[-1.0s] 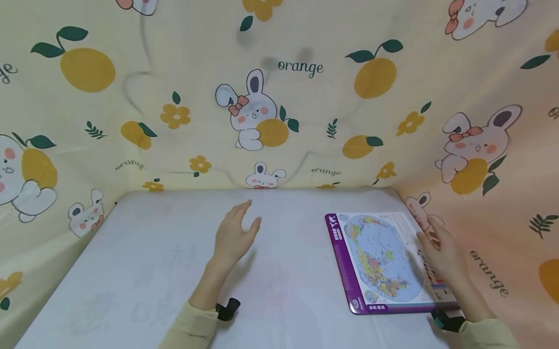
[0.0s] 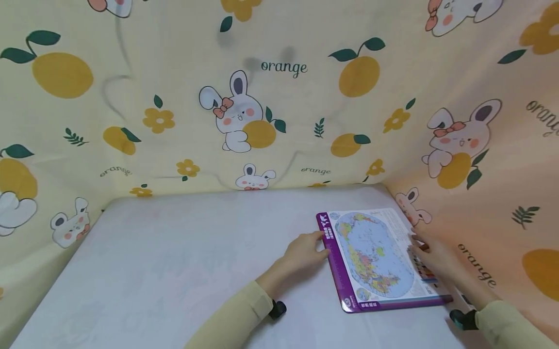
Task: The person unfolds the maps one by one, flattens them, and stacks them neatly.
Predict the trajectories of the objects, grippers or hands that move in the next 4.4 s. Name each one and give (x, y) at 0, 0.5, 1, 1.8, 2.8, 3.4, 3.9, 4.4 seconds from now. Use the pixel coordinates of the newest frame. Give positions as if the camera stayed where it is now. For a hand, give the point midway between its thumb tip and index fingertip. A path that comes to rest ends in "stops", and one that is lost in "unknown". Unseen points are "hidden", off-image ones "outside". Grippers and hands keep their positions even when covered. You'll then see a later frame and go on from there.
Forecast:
purple-edged folding world map: (380, 258) (380, 257) (382, 254) (375, 248) (348, 230) (283, 232) (232, 257) (209, 280)
left hand: (332, 241) (336, 243) (328, 237) (321, 234) (247, 224) (146, 232) (83, 257) (58, 281)
right hand: (415, 238) (416, 236) (425, 231) (420, 231) (434, 199) (418, 196) (373, 215) (342, 243)

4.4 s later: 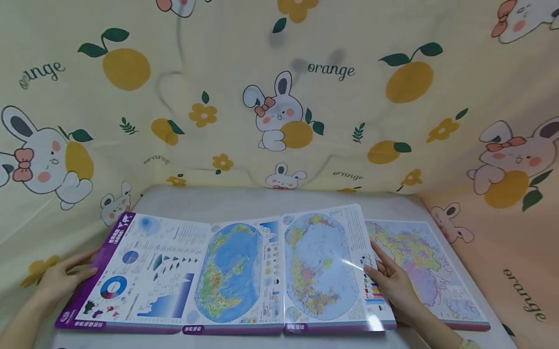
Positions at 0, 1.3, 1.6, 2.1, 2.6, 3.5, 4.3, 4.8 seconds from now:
purple-edged folding world map: (239, 273) (229, 273) (228, 274) (229, 267) (233, 239) (237, 227) stops
left hand: (104, 257) (128, 269) (168, 279) (190, 279) (198, 254) (207, 235) (289, 228) (350, 251)
right hand: (374, 252) (354, 268) (333, 290) (322, 296) (317, 267) (316, 244) (381, 235) (444, 256)

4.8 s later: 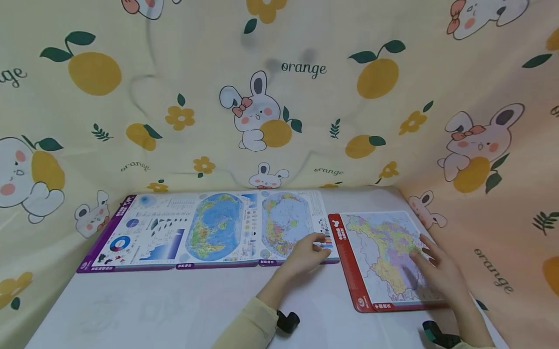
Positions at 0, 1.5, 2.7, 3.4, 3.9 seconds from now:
red-edged folding China map: (393, 259) (395, 251) (377, 229) (354, 213) (304, 201)
left hand: (333, 245) (347, 241) (318, 219) (258, 200) (187, 191)
right hand: (421, 242) (447, 246) (434, 225) (446, 191) (444, 179)

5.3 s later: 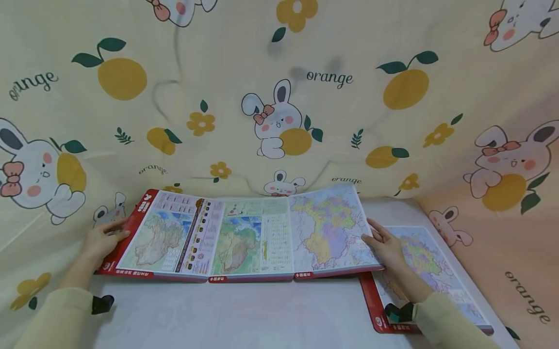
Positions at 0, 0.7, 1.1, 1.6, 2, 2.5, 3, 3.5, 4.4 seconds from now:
red-edged folding China map: (252, 238) (252, 238) (247, 237) (239, 235) stops
left hand: (131, 224) (156, 245) (155, 245) (149, 244) (146, 246) (150, 245) (201, 225) (291, 225) (367, 263)
right hand: (370, 224) (362, 238) (347, 246) (337, 249) (335, 248) (336, 246) (355, 232) (405, 239) (462, 265)

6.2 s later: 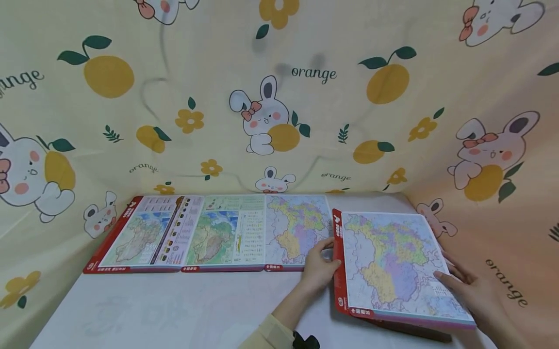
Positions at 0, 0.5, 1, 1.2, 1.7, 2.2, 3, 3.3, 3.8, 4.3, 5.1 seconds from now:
red-edged folding China map: (395, 265) (397, 253) (390, 237) (378, 231) (345, 229) (312, 216) (264, 228) (251, 228) (241, 233) (234, 235) (227, 232)
left hand: (343, 249) (336, 237) (313, 223) (297, 218) (244, 210) (184, 207) (134, 217) (124, 222) (124, 232) (143, 243) (180, 242)
right hand: (444, 257) (448, 245) (457, 226) (459, 216) (465, 199) (456, 196) (387, 205) (368, 210) (354, 219) (338, 236) (329, 245)

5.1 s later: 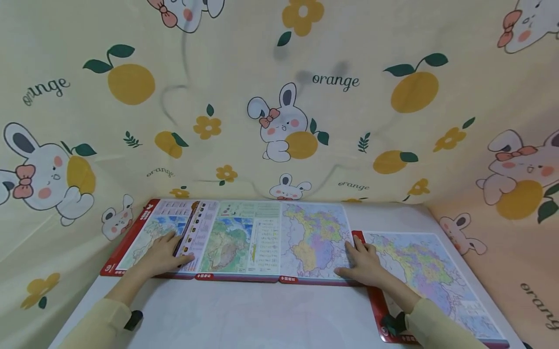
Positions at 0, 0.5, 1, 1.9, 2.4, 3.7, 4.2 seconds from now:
left hand: (194, 247) (193, 247) (211, 237) (324, 250) (383, 297) (387, 280) (371, 273)
right hand: (345, 256) (345, 256) (354, 245) (432, 261) (481, 282) (496, 290) (482, 294)

